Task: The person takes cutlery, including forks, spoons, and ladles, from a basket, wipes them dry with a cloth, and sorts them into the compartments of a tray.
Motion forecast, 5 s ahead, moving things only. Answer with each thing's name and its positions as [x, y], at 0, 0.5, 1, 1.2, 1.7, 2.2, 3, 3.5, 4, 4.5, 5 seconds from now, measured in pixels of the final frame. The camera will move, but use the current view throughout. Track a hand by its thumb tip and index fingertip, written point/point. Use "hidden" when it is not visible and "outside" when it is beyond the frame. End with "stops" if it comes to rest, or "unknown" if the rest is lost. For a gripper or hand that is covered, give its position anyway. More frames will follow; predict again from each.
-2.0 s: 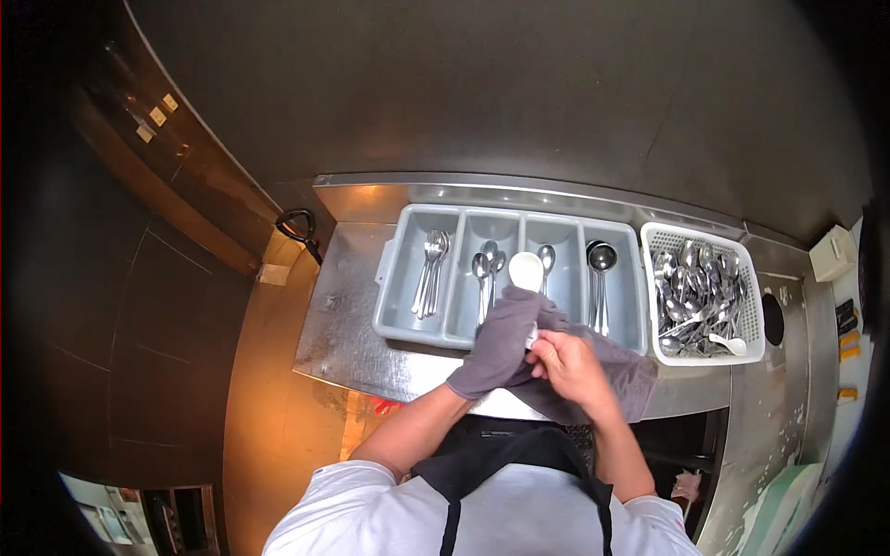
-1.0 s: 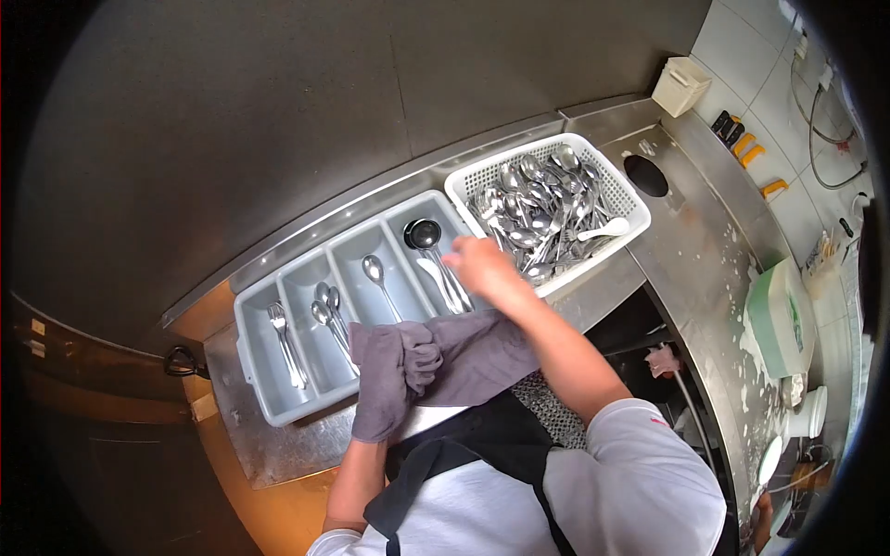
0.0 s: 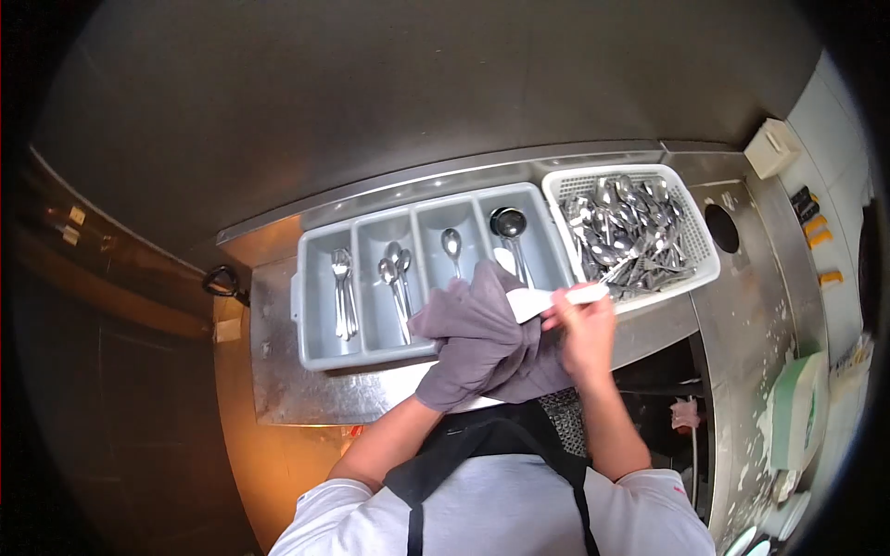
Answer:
grey-purple cloth: [487, 341] [466, 349] [465, 348] [465, 347] [484, 362] [493, 348] [505, 346] [507, 346] [489, 346] [488, 351] [489, 362]
white soup spoon: [549, 299] [518, 353] [476, 296] [457, 295] [541, 240] [515, 279] stops
left hand: [511, 325]/[510, 300] [487, 340]/[483, 329] [484, 335]/[479, 337] [472, 329]/[468, 326] [506, 357]/[503, 363] [465, 336]/[467, 324] [469, 326]/[471, 320] [448, 305]/[473, 319] [461, 326]/[464, 327] [465, 328]/[465, 331] [465, 346]/[460, 335]
right hand: [566, 292]/[571, 293] [522, 357]/[532, 364] [482, 337]/[480, 356] [483, 328]/[491, 337] [537, 228]/[548, 238] [597, 251]/[609, 251] [610, 264]/[625, 251] [579, 240]/[590, 234] [585, 235]/[591, 208] stops

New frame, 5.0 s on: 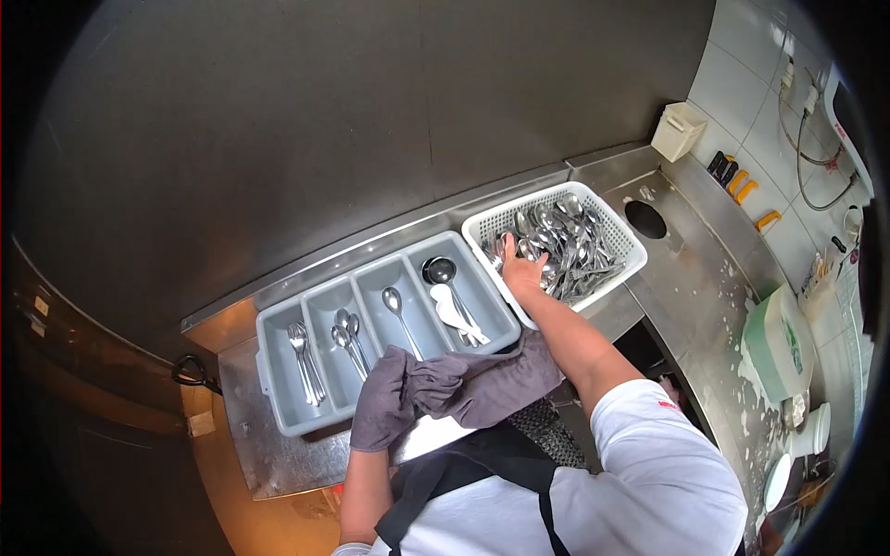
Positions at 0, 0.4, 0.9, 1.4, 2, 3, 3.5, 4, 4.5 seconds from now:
grey-purple cloth: [445, 389] [442, 394] [449, 383] [447, 380] [458, 378] [453, 392] [446, 431] [425, 464] [421, 461]
bunch of metal cutlery: hidden [538, 260] [543, 251] [553, 229] [619, 212] [628, 238] [506, 383] [473, 429] [455, 414]
left hand: [421, 381]/[413, 372] [422, 389]/[412, 378] [401, 354]/[418, 369] [413, 360]/[418, 370] [401, 349]/[420, 355] [450, 390]/[453, 379] [479, 433]/[483, 427] [444, 465]/[455, 457] [445, 445]/[466, 433]
right hand: [510, 262]/[513, 233] [504, 269]/[523, 236] [525, 246]/[523, 238] [544, 229]/[544, 228] [597, 208]/[603, 202] [603, 235]/[618, 225] [470, 401]/[483, 388] [442, 454]/[458, 433] [451, 439]/[492, 378]

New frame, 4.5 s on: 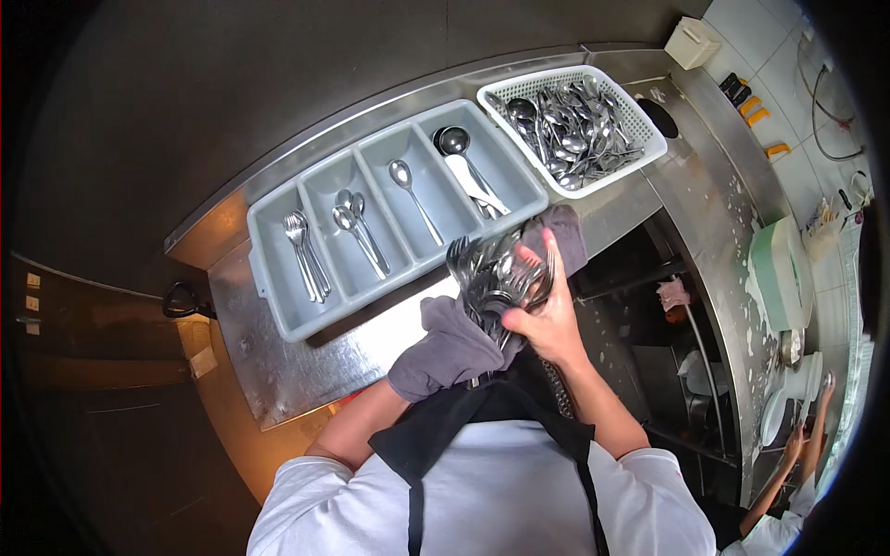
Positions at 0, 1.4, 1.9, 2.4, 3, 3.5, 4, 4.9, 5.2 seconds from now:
grey-purple cloth: [456, 347] [426, 362] [459, 374] [532, 357] [542, 351] [519, 369] [592, 310] [456, 386] [424, 393]
bunch of metal cutlery: [498, 282] [467, 311] [489, 316] [504, 337] [361, 352] [329, 417] [270, 443] [414, 358] [392, 353]
left hand: [486, 324]/[506, 309] [457, 313]/[483, 297] [486, 324]/[504, 301] [518, 334]/[525, 310] [402, 389]/[390, 353] [422, 413]/[377, 364] [352, 489]/[307, 439] [460, 399]/[460, 389] [426, 409]/[428, 396]
right hand: [503, 309]/[538, 238] [463, 315]/[486, 268] [499, 315]/[518, 260] [576, 377]/[516, 329] [633, 316]/[612, 280] [631, 337]/[608, 325] [651, 224]/[626, 217] [453, 357]/[446, 344] [422, 343]/[416, 331]

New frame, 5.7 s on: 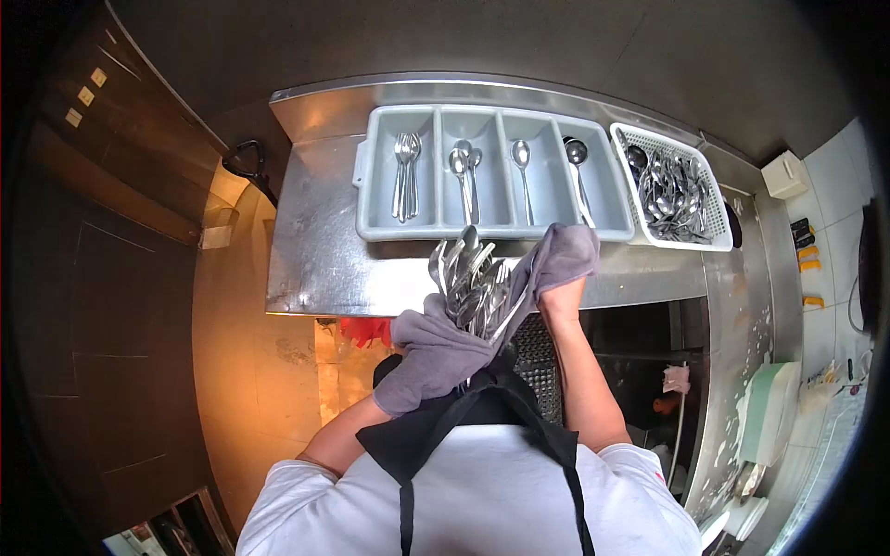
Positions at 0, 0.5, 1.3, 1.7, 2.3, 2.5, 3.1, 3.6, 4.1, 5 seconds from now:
grey-purple cloth: [480, 334] [497, 307] [518, 311] [491, 303] [417, 318] [410, 324] [432, 315] [416, 312] stops
bunch of metal cutlery: [470, 285] [481, 247] [495, 269] [449, 255] [372, 276] [371, 276] [388, 267] [378, 262] [378, 267] [367, 276]
metal fork: [512, 309] [548, 207] [524, 176] stops
metal fork: hidden hidden [529, 287] [507, 274] [436, 196] [403, 203] hidden hidden hidden hidden
metal fork: hidden hidden hidden hidden hidden hidden [449, 203] [405, 192] hidden hidden
metal fork: hidden hidden hidden hidden hidden hidden hidden hidden [440, 215] [464, 192]
left hand: [469, 350]/[472, 344] [501, 320]/[496, 322] [511, 337]/[522, 324] [485, 327]/[490, 316] [430, 338]/[434, 324] [424, 341]/[427, 330] [440, 331]/[445, 326] [415, 326]/[416, 320] [437, 335]/[439, 327] [428, 347]/[429, 338]
right hand: [540, 252]/[547, 240] [513, 282]/[522, 252] [538, 250]/[544, 222] [514, 247]/[523, 224] [413, 251]/[408, 245] [409, 281]/[399, 264] [432, 270]/[431, 261] [419, 266]/[410, 251] [435, 263]/[432, 247] [420, 246]/[412, 226]

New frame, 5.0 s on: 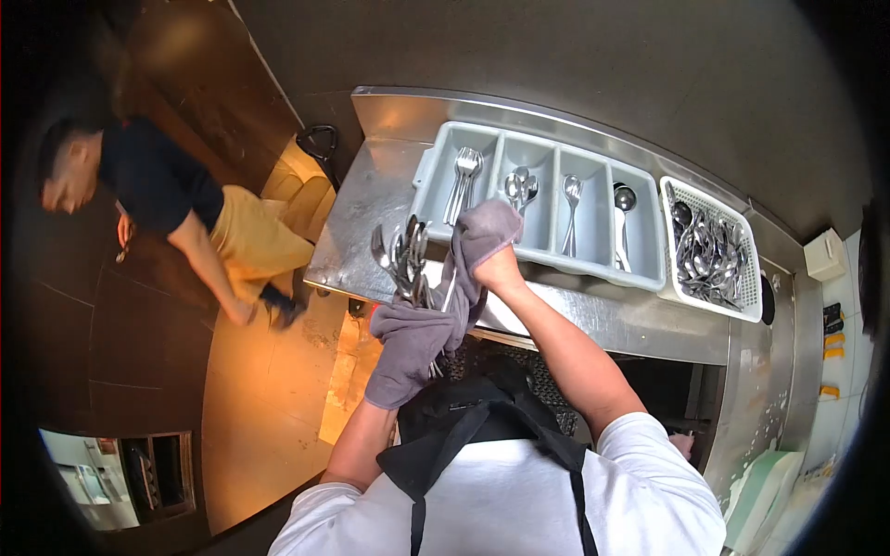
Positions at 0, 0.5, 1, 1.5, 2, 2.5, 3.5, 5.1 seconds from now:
grey-purple cloth: [445, 313] [446, 313] [480, 300] [470, 307] [438, 300] [483, 338] [501, 334] [499, 335]
bunch of metal cutlery: [406, 264] [425, 252] [441, 253] [452, 242] [420, 258] [477, 282] [461, 293] [474, 282]
metal spoon: [451, 285] [462, 229] hidden hidden hidden hidden hidden hidden
left hand: [444, 342]/[448, 334] [462, 334]/[463, 326] [464, 319]/[470, 305] [467, 297]/[471, 281] [424, 320]/[426, 314] [469, 344]/[470, 341] [509, 361]/[508, 346] [496, 335]/[497, 306]
right hand: [460, 251]/[457, 231] [458, 283]/[457, 280] [536, 198]/[534, 195] [520, 208]/[524, 211] [503, 185]/[499, 185] [516, 308]/[505, 296] [540, 286]/[528, 280] [566, 273]/[575, 251]

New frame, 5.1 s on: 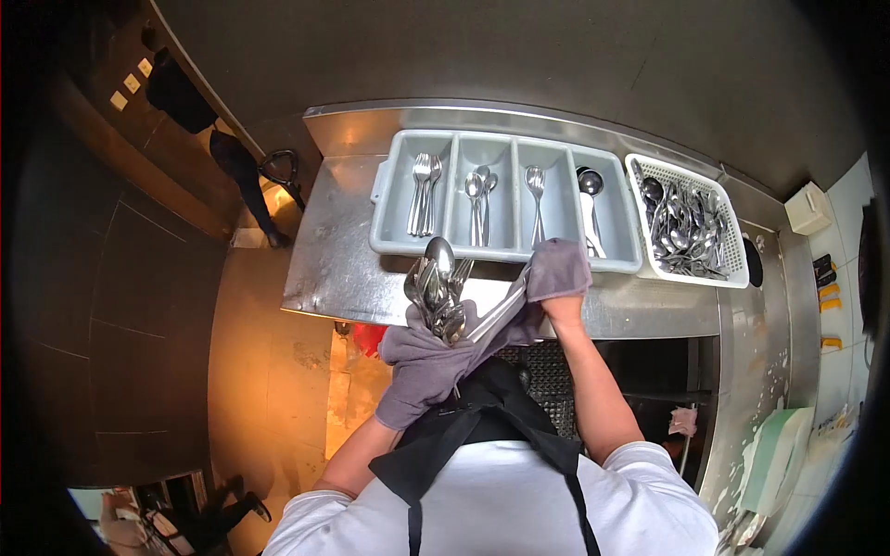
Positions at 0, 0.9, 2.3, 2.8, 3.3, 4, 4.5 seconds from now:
grey-purple cloth: [473, 341] [487, 327] [472, 345] [469, 338] [460, 339] [467, 340] [441, 336]
bunch of metal cutlery: [439, 292] [461, 279] [472, 304] [428, 307] [452, 290] [470, 288] [437, 281]
metal fork: [499, 311] [542, 230] [534, 200] [534, 200] [534, 200] hidden hidden
metal spoon: hidden hidden [506, 267] [508, 256] [510, 246] [535, 196] [535, 196]
metal spoon: hidden hidden hidden hidden hidden [504, 315] [490, 219]
left hand: [468, 342]/[466, 312] [483, 349]/[489, 342] [473, 342]/[497, 342] [455, 371]/[464, 355] [483, 346]/[482, 337] [489, 343]/[497, 331] [467, 335]/[475, 318]
right hand: [534, 269]/[540, 245] [523, 265]/[515, 262] [497, 279]/[509, 258] [541, 237]/[548, 227] [484, 294]/[485, 279] [524, 255]/[524, 254] [475, 257]/[469, 256]

